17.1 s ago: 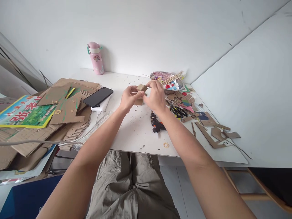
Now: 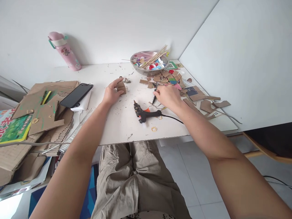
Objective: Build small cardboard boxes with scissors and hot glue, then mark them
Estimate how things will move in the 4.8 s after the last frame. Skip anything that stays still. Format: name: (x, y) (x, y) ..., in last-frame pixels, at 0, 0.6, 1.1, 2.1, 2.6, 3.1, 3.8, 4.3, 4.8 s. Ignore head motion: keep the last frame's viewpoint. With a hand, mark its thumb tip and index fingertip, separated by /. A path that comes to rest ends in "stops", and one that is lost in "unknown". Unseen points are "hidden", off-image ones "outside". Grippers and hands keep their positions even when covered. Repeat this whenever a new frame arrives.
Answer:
smaller cardboard box: (120, 85) (122, 84) (122, 84) (128, 86) stops
larger cardboard box: (121, 90) (124, 90) (123, 90) (128, 94) stops
black marker pen: (155, 99) (152, 86) (133, 73) (135, 97) stops
left hand: (121, 93)/(123, 79) (122, 94)/(124, 77) (122, 95)/(124, 79) (130, 98)/(133, 82) stops
right hand: (151, 93)/(153, 95) (159, 101)/(157, 93) (130, 71)/(128, 84) (127, 91)/(128, 90) (128, 90)/(130, 91) stops

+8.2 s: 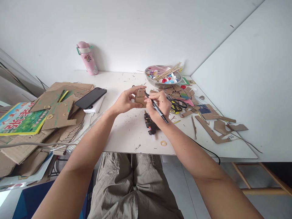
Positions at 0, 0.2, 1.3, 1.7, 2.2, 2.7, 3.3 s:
right hand: (145, 99)/(147, 99) (145, 99)/(147, 100) (141, 103)/(142, 105) (142, 103)/(143, 105) (144, 102)/(145, 104) (145, 101)/(145, 104) (146, 100)/(147, 103)

